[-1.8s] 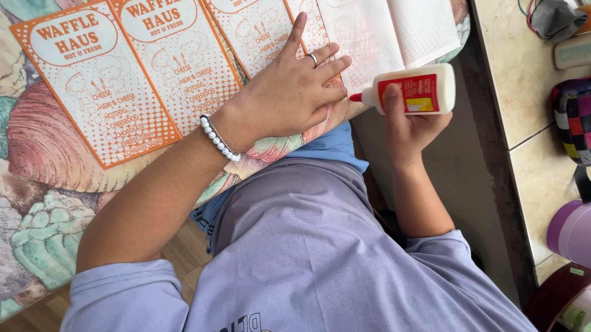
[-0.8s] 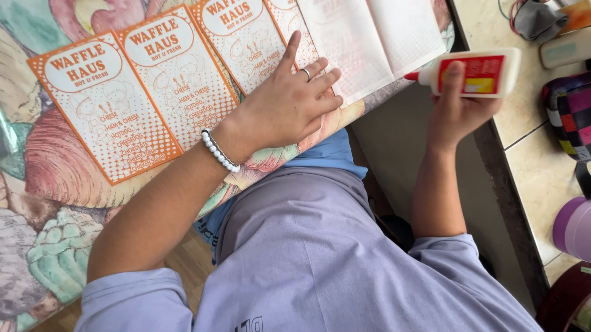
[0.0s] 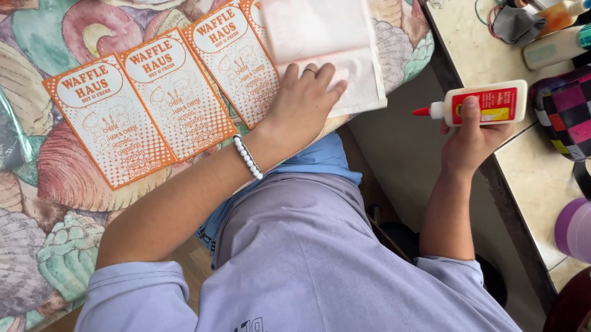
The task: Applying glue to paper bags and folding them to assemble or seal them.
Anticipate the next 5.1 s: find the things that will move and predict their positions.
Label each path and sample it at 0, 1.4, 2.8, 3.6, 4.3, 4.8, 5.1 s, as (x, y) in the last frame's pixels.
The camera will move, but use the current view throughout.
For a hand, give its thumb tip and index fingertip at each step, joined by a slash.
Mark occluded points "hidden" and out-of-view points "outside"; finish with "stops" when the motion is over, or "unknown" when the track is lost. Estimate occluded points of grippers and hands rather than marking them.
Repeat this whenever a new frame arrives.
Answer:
white glue bottle with red nozzle: (480, 104) (361, 108) (421, 71) (425, 71) (528, 87) (499, 87) (504, 93)
orange and white Waffle Haus paper bag: (323, 53) (300, 59) (300, 56) (300, 59) (302, 56) (305, 60) (326, 96)
left hand: (326, 101)/(340, 82) (297, 128)/(306, 99) (297, 128)/(307, 97) (296, 129)/(305, 98) (281, 58)/(248, 11) (278, 69)/outside (306, 109)/(307, 48)
right hand: (471, 96)/(470, 108) (338, 106)/(351, 117) (403, 65)/(409, 71) (411, 64)/(417, 68) (528, 74)/(566, 82) (526, 74)/(573, 80) (536, 82)/(579, 80)

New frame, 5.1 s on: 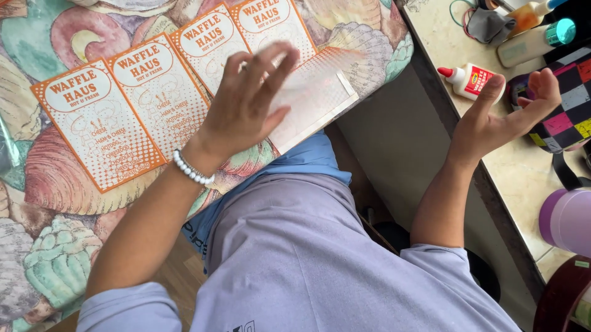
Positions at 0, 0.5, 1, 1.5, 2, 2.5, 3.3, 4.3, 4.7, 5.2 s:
orange and white Waffle Haus paper bag: (309, 94) (315, 103) (347, 101) (341, 132) (335, 135) (305, 136) (328, 109) (312, 108) (317, 113) (312, 134)
left hand: (291, 108)/(288, 46) (305, 95)/(296, 50) (314, 112)/(302, 79) (323, 117)/(318, 106) (301, 121)/(299, 112) (306, 116)/(304, 113) (292, 110)/(261, 80) (248, 102)/(241, 98) (253, 105)/(247, 102) (279, 163)/(285, 139)
right hand: (506, 75)/(544, 72) (445, 86)/(476, 74) (373, 107)/(422, 61) (368, 117)/(450, 64) (375, 105)/(458, 63) (316, 119)/(317, 101) (350, 125)/(375, 54) (364, 75)/(414, 26) (367, 77)/(414, 30) (337, 100)/(330, 94)

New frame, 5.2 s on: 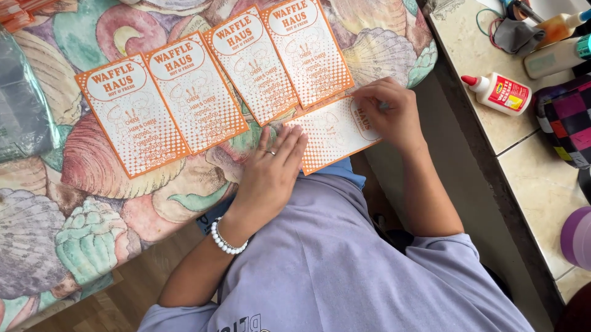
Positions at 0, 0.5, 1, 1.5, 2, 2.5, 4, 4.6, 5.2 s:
orange and white Waffle Haus paper bag: (334, 132) (326, 133) (340, 128) (402, 84) (382, 34) (374, 27) (400, 11) stops
orange and white Waffle Haus paper bag: (307, 52) (307, 52) (307, 52) (307, 52) (307, 52) (300, 40) (348, 41) (351, 50) (351, 53)
left hand: (301, 158)/(309, 134) (311, 159)/(310, 134) (310, 158)/(312, 130) (324, 113)/(331, 108) (330, 90)/(338, 103) (327, 80)/(335, 81) (309, 56)/(290, 11) (312, 77)/(331, 67) (325, 84)/(334, 68)
right hand: (360, 100)/(354, 94) (325, 125)/(323, 102) (400, 107)/(402, 92) (405, 98)/(425, 69) (392, 37)/outside (348, 64)/(361, 52) (402, 43)/(421, 37) (460, 64)/(483, 55) (471, 111)/(504, 84)

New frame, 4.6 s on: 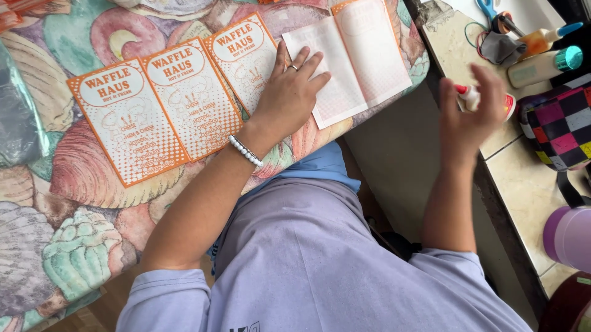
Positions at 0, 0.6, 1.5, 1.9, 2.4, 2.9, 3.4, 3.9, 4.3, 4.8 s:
white glue bottle with red nozzle: (488, 101) (477, 102) (445, 104) (365, 122) (368, 120) (367, 120) (378, 118) (391, 111) (399, 111) (428, 107)
left hand: (308, 87)/(327, 77) (322, 93)/(330, 78) (323, 111)/(334, 90) (323, 124)/(333, 90) stops
right hand: (450, 76)/(470, 68) (457, 119)/(487, 94) (437, 103)/(445, 102) (352, 120)/(370, 119) (358, 117)/(382, 112) (357, 115)/(375, 120) (371, 112)/(388, 118) (385, 103)/(401, 111) (389, 105)/(405, 106) (425, 97)/(427, 106)

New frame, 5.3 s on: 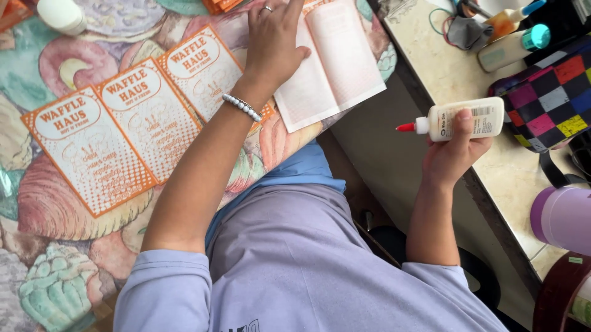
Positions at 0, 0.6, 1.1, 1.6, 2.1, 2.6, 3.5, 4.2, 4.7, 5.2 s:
white glue bottle with red nozzle: (462, 121) (452, 119) (442, 112) (413, 100) (317, 132) (313, 130) (347, 107) (329, 120) (356, 101) (366, 95)
orange and white Waffle Haus paper bag: (325, 65) (329, 93) (330, 47) (279, 82) (270, 84) stops
left hand: (308, 54)/outside (318, 61)/(333, 24) (297, 24)/(310, 10) (248, 115)/(248, 98) (254, 133)/(237, 107) (265, 147)/(238, 106) stops
right hand: (466, 110)/(457, 124) (457, 110)/(446, 122) (447, 103)/(441, 112) (411, 95)/(413, 94) (303, 132)/(319, 123) (298, 131)/(310, 124) (333, 104)/(349, 108) (320, 115)/(336, 116) (348, 95)/(364, 90) (357, 90)/(374, 85)

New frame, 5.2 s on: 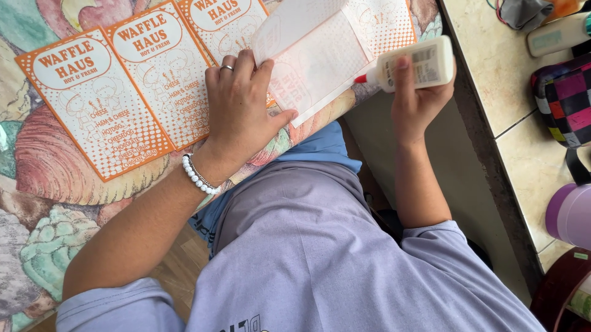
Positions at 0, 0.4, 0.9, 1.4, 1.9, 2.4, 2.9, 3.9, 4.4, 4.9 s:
white glue bottle with red nozzle: (412, 66) (434, 53) (520, 59) (504, 71) (515, 81) stops
orange and white Waffle Haus paper bag: (308, 43) (310, 43) (328, 70) (330, 65) (356, 63) (366, 108) (346, 132) (332, 118) (349, 101) (352, 105)
left hand: (294, 116)/(269, 71) (295, 116)/(272, 71) (325, 151)/(314, 114) (325, 45)/outside (354, 38)/(345, 36) (342, 88)/(328, 73) (309, 113)/(308, 108) (258, 138)/(247, 78) (280, 96)/(277, 89) (276, 97)/(272, 90)
right hand: (405, 59)/(423, 56) (432, 43)/(445, 44) (523, 61)/(522, 54) (513, 73)/(545, 70) (529, 63)/(569, 52) (397, 88)/(494, 25) (394, 97)/(478, 43) (366, 135)/(403, 55) (414, 77)/(461, 28) (424, 73)/(471, 32)

